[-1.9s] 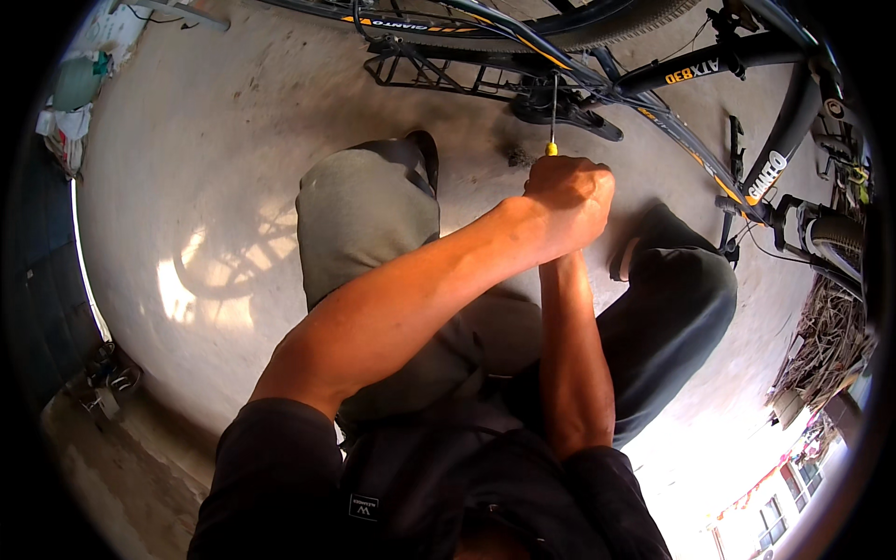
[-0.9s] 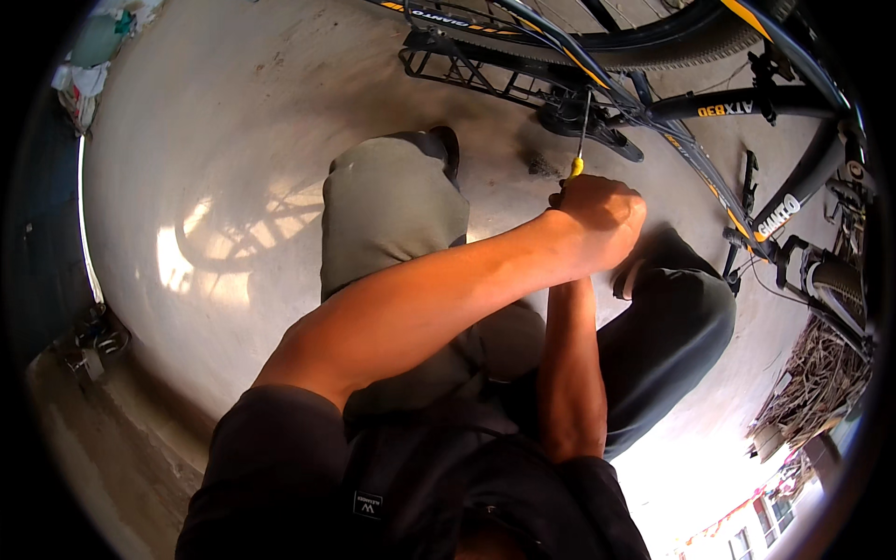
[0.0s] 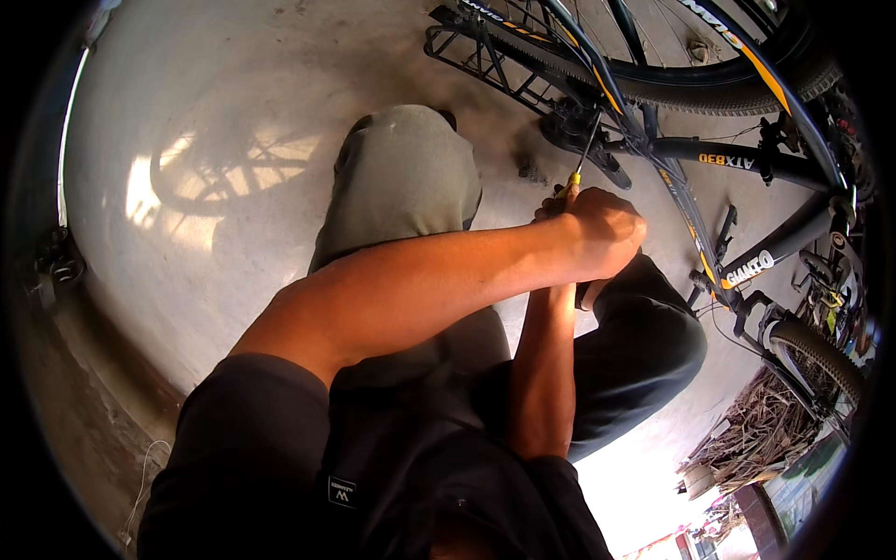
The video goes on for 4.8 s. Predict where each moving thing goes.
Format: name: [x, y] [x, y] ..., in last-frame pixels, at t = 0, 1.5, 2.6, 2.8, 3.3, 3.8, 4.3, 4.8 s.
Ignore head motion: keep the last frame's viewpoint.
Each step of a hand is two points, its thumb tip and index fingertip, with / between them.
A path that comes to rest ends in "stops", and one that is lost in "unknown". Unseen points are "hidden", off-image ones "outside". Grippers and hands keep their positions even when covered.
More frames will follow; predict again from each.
left hand: [611, 247]/[603, 244] [601, 214]/[566, 206] [629, 248]/[624, 228] [627, 248]/[617, 237] [611, 248]/[599, 243] [614, 242]/[604, 238] [615, 247]/[607, 247] [617, 257]/[615, 258]
right hand: [577, 195]/[561, 185] [583, 184]/[554, 181] [573, 176]/[547, 170] [574, 179]/[549, 173] [586, 194]/[561, 187] [587, 194]/[563, 186] [582, 186]/[556, 180] [580, 189]/[560, 188]

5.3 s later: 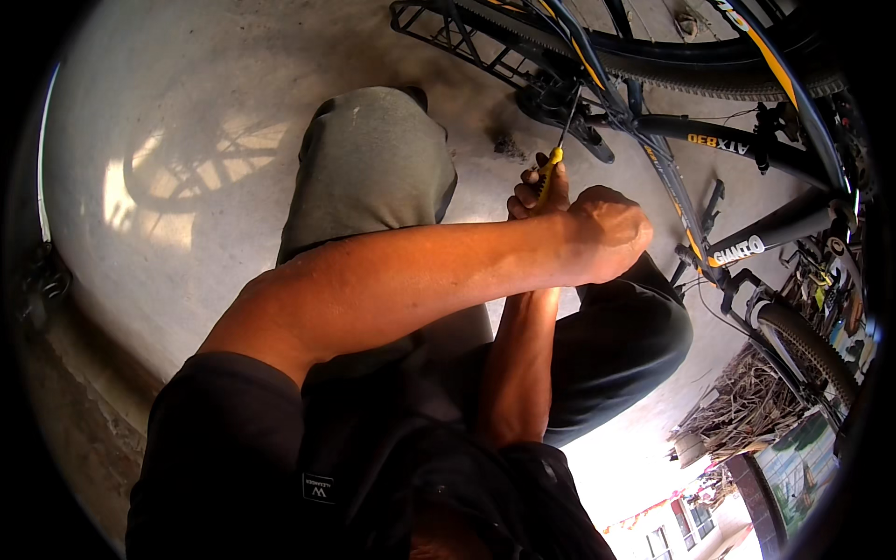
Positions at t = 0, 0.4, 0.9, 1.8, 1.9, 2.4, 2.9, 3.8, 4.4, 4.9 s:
left hand: [602, 248]/[599, 248] [596, 240]/[594, 240] [599, 243]/[595, 244] [584, 219]/[577, 220] [590, 228]/[583, 230] [605, 247]/[600, 247] [603, 233]/[593, 236] [614, 240]/[600, 240] [607, 242]/[592, 242] [613, 245]/[601, 250]
right hand: [559, 165]/[538, 159] [556, 168]/[539, 171] [555, 155]/[534, 158] [561, 165]/[537, 158] [561, 170]/[538, 160] [557, 168]/[537, 166] stops

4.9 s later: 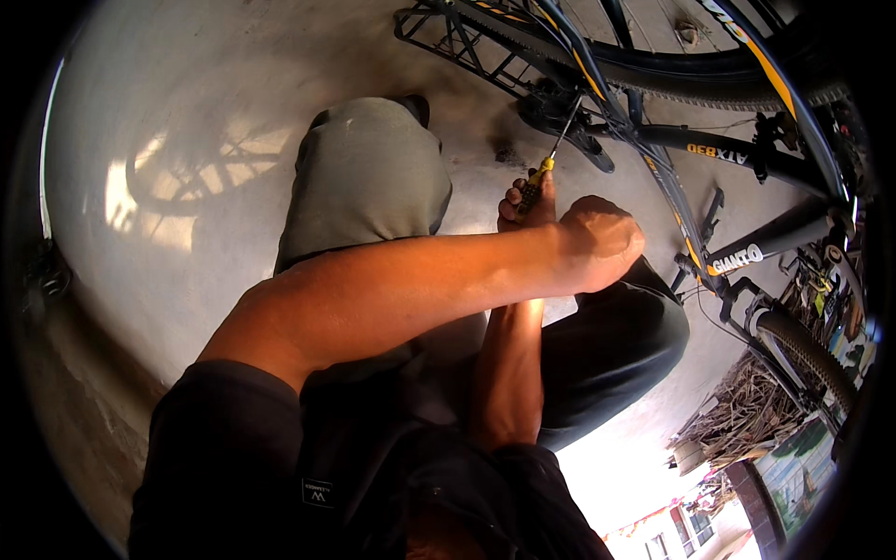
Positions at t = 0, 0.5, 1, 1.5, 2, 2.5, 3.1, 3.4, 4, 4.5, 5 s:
yellow-handled screwdriver: [547, 164] [532, 173] [547, 172] [541, 170] [536, 166] [532, 164] [544, 168] [543, 168] [541, 166] [548, 171] [541, 166]
left hand: [612, 255]/[600, 259] [585, 200]/[578, 186] [567, 62]/[575, 41] [570, 45]/[562, 38] [566, 47]/[565, 35] [561, 48]/[564, 30] [574, 29]/[569, 32] [572, 26]/[567, 31] [571, 26]/[565, 32] [570, 30]/[566, 32] [569, 40]/[567, 34]
right hand: [548, 174]/[531, 178] [542, 176]/[539, 184] [527, 180]/[538, 192] [525, 177]/[535, 187] [519, 172]/[530, 177] [516, 170]/[524, 176] [526, 176]/[538, 178] [528, 171]/[538, 174] [525, 172]/[528, 172] [533, 177]/[538, 176] [525, 172]/[527, 174]

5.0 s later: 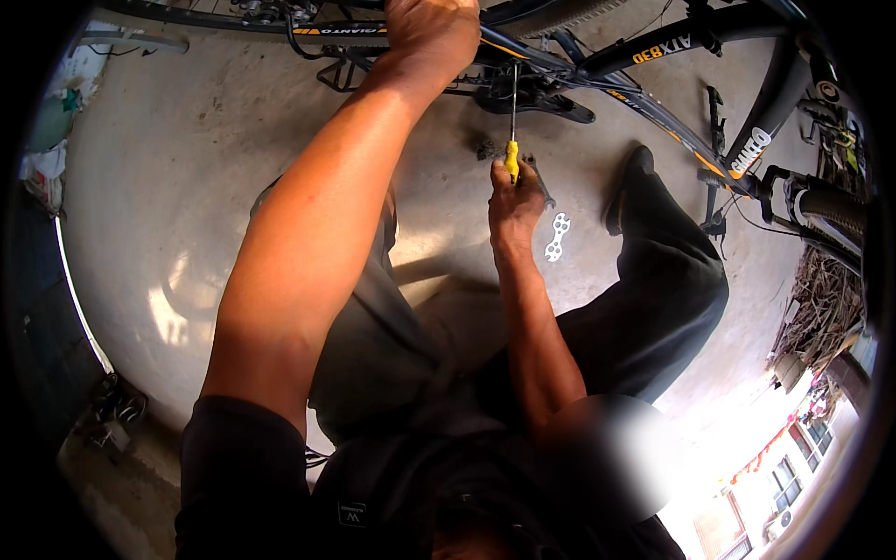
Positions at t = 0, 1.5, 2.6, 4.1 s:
yellow-handled screwdriver: [512, 148] [488, 167] [485, 168] [479, 172]
right hand: [499, 161]/[505, 162] [480, 182]/[494, 180] [477, 183]/[485, 181] [471, 185]/[471, 186]

